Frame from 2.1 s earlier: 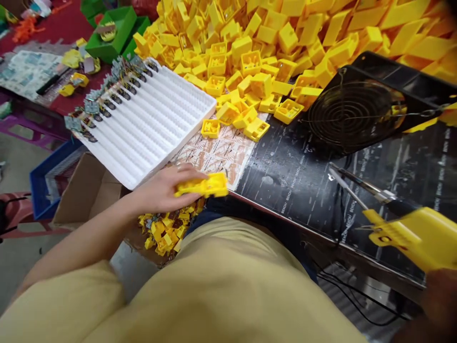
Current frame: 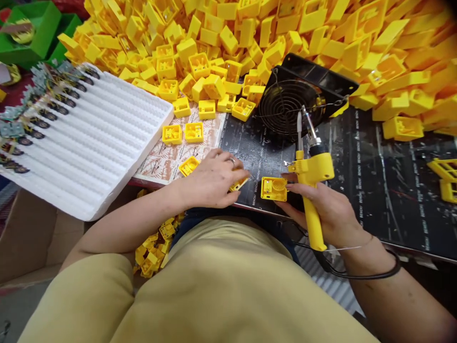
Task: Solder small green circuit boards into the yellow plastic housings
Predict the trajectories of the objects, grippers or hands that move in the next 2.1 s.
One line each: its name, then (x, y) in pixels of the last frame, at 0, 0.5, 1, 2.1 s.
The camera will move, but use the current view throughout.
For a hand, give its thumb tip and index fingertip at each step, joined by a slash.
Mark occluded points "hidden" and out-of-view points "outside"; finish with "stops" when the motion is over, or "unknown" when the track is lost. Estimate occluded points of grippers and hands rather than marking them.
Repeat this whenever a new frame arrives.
yellow soldering gun: (311, 176) (292, 173) (274, 168) (255, 131)
yellow plastic housing: (274, 189) (267, 186) (263, 191) (265, 190)
yellow plastic housing: (189, 167) (194, 172) (222, 181) (222, 180)
yellow plastic housing: (193, 132) (193, 132) (193, 132) (248, 156)
yellow plastic housing: (171, 134) (171, 134) (171, 134) (211, 142)
left hand: (238, 187)/(247, 176) (193, 181)/(198, 158) (209, 167)/(217, 139) (216, 148)/(216, 135)
right hand: (278, 200)/(284, 187) (266, 196)/(269, 185) (249, 200)/(249, 180) (242, 160)/(242, 145)

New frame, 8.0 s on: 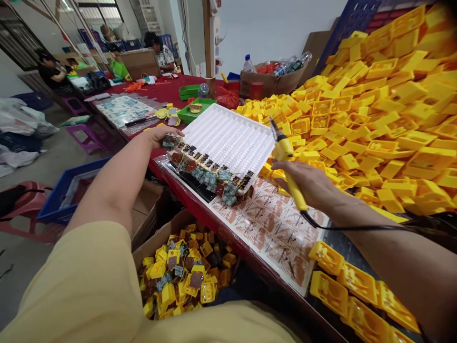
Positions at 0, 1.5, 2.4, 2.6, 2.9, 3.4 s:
yellow soldering gun: (286, 157) (263, 164) (261, 162) (259, 162) (258, 162) (288, 150)
white ridged plastic tray: (223, 148) (231, 145) (229, 142) (229, 142) (230, 140) (230, 137)
bunch of green circuit boards: (171, 141) hidden (178, 159) (178, 155) (178, 148) (232, 157)
left hand: (183, 133)/(182, 138) (198, 172)/(190, 152) (188, 154)/(190, 149) (190, 157)/(192, 149) (189, 142)/(191, 139) (242, 153)/(251, 146)
right hand: (272, 180)/(270, 170) (265, 177)/(251, 172) (262, 178)/(250, 171) (260, 178)/(248, 171) (260, 177)/(249, 171) (275, 176)/(270, 158)

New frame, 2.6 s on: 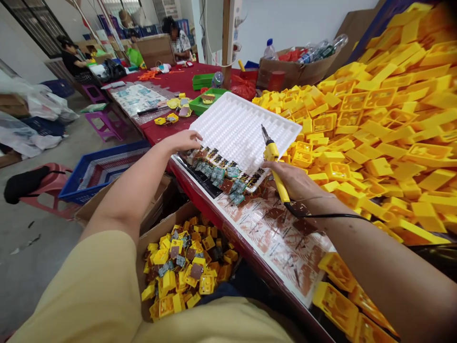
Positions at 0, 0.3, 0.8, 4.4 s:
yellow soldering gun: (273, 160) (272, 160) (308, 149) hidden
bunch of green circuit boards: (187, 147) (187, 140) (244, 153) (292, 175)
left hand: (199, 150)/(202, 142) (200, 134)/(201, 131) (255, 149)/(266, 142) (323, 278)/(319, 279)
right hand: (272, 177)/(260, 169) (273, 176)/(261, 169) (289, 177)/(287, 156) unknown

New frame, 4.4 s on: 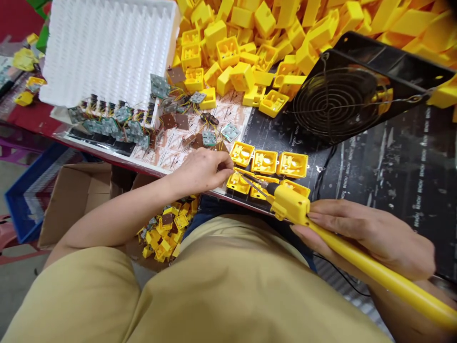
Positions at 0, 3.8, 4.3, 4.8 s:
left hand: (228, 171)/(228, 173) (225, 178)/(222, 183) (226, 177)/(225, 180) (235, 131)/(228, 126)

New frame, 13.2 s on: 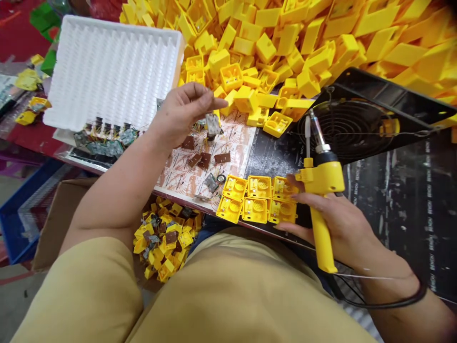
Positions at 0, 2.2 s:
small green circuit board with wires: (213, 124) (226, 151)
left hand: (216, 90)/(215, 102) (243, 187)/(241, 191)

